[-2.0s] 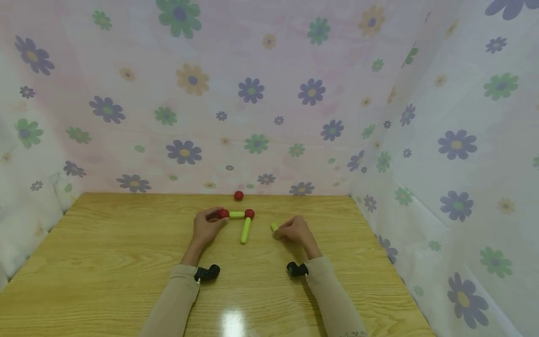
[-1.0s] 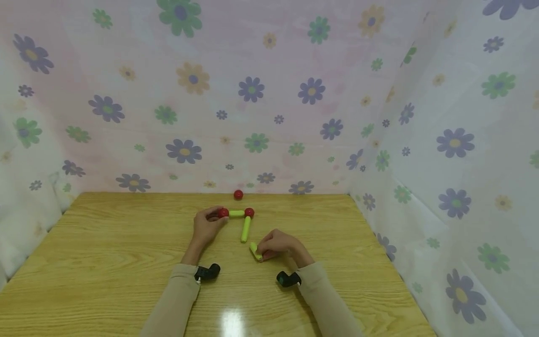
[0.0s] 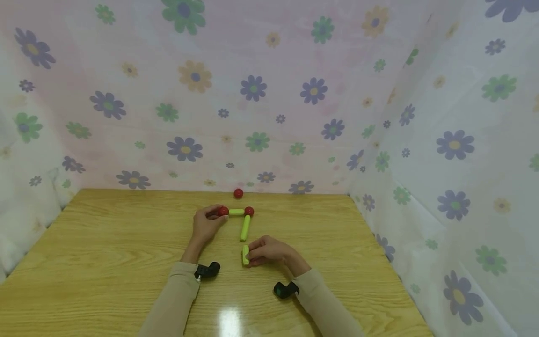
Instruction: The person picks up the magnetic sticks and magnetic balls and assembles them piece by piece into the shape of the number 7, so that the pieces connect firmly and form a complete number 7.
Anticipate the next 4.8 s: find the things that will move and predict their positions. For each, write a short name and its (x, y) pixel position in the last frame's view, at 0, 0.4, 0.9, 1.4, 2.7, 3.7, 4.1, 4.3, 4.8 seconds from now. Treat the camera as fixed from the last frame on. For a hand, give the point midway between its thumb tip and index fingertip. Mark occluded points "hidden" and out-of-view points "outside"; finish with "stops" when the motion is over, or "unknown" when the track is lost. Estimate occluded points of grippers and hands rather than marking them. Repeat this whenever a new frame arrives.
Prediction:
right hand: (251, 259) (246, 257) (245, 255) (244, 252) (252, 249) (247, 249) (244, 250) (244, 253) (243, 256)

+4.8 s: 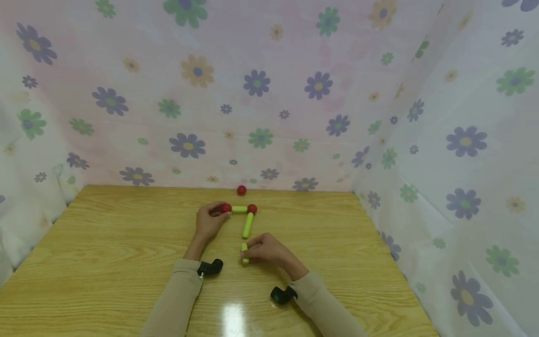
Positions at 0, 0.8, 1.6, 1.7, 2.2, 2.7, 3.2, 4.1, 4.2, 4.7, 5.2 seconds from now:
short green magnetic stick: (245, 254) (244, 250) (243, 248) (243, 247) (243, 246) (243, 246) (245, 245) (249, 242) stops
left hand: (232, 208) (232, 208) (232, 208) (232, 208) (233, 208) (233, 208) (234, 208) (231, 201) (231, 199) (242, 187) (250, 189)
right hand: (246, 254) (247, 250) (246, 248) (246, 248) (246, 247) (246, 247) (247, 244) (252, 242) stops

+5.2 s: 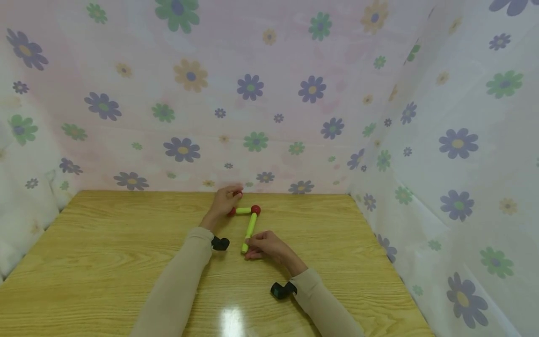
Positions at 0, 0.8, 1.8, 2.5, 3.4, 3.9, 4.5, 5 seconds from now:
red magnetic ball: (238, 195) (226, 196) (217, 200) (223, 225) (233, 250) (235, 252) stops
left hand: (245, 193) (230, 193) (225, 198) (228, 219) (240, 251) (243, 254) stops

